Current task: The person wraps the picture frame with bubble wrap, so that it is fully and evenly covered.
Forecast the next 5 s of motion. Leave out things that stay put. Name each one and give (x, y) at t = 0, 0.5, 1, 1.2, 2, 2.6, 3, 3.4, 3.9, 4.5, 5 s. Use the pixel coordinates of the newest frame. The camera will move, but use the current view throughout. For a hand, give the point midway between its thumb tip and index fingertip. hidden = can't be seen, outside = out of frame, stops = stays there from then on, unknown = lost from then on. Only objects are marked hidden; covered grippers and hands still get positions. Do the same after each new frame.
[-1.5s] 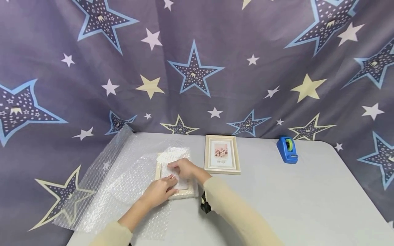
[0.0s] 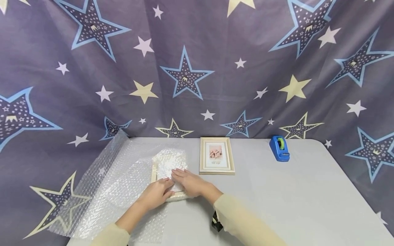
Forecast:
clear bubble wrap sheet: (150, 178) (152, 178) (149, 180) (150, 179) (158, 176) (168, 173) (171, 171) (172, 173) (171, 173) (170, 174) (167, 175)
left hand: (171, 186) (159, 179) (112, 182) (111, 183) (131, 167) (162, 166) (172, 171) (170, 171) (170, 174) (169, 178) (146, 158)

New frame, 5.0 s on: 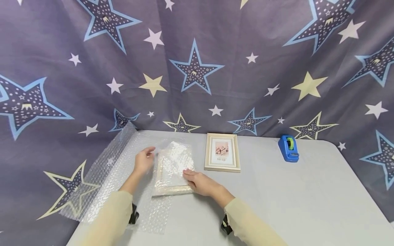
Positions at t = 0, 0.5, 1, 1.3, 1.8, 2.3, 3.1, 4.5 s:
left hand: (153, 151) (159, 145) (161, 145) (159, 144) (162, 155) (173, 176) stops
right hand: (182, 177) (183, 178) (183, 178) (183, 178) (182, 178) (182, 178) (210, 171) (290, 154)

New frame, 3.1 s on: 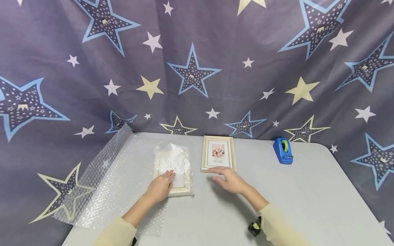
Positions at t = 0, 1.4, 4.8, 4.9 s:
right hand: (207, 173) (285, 156) (291, 162) (290, 160)

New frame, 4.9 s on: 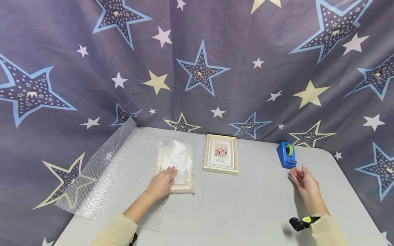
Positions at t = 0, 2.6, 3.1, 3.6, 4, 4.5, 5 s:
piece of clear tape: hidden (290, 168) (291, 166) (265, 164) (233, 166) (206, 163) (178, 161)
right hand: (294, 164) (286, 169) (287, 168) (259, 163) (230, 166) (203, 165) (175, 162)

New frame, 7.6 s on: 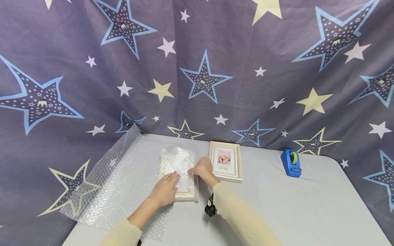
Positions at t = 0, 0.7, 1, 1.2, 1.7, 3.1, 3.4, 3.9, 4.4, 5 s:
cream wooden picture frame: (177, 177) (177, 177) (177, 177) (177, 177) (178, 177) (203, 167) (224, 171) (251, 183) (271, 194) (274, 199)
clear bubble wrap sheet: (178, 174) (179, 175) (179, 174) (179, 174) (179, 174) (204, 166) (224, 169) (251, 181) (271, 193) (274, 197)
left hand: (174, 181) (175, 176) (177, 177) (176, 176) (173, 171) (183, 160) (204, 165) (228, 174) (245, 184) (248, 189)
right hand: (189, 170) (183, 174) (184, 174) (183, 175) (185, 172) (219, 162) (238, 166) (265, 179) (286, 191) (289, 195)

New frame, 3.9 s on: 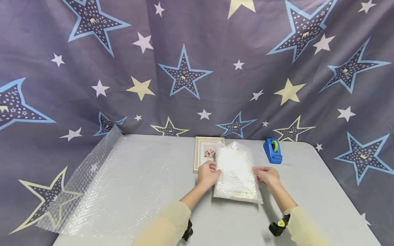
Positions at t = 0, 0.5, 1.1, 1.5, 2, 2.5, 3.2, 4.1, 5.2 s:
cream wooden picture frame: (236, 174) (255, 183) (259, 187) stops
clear bubble wrap sheet: (236, 173) (255, 182) (259, 186) stops
clear bubble wrap sheet: (109, 188) (109, 188) (109, 188) (109, 188) (109, 188) (109, 188) (109, 188) (116, 187) (127, 188)
left hand: (214, 168) (231, 176) (234, 181) (233, 182) (229, 181) (198, 171) (143, 156) (84, 163) (89, 165)
right hand: (249, 169) (269, 179) (272, 182) (271, 183) (273, 177) (250, 165) (202, 160) (169, 172) (167, 179)

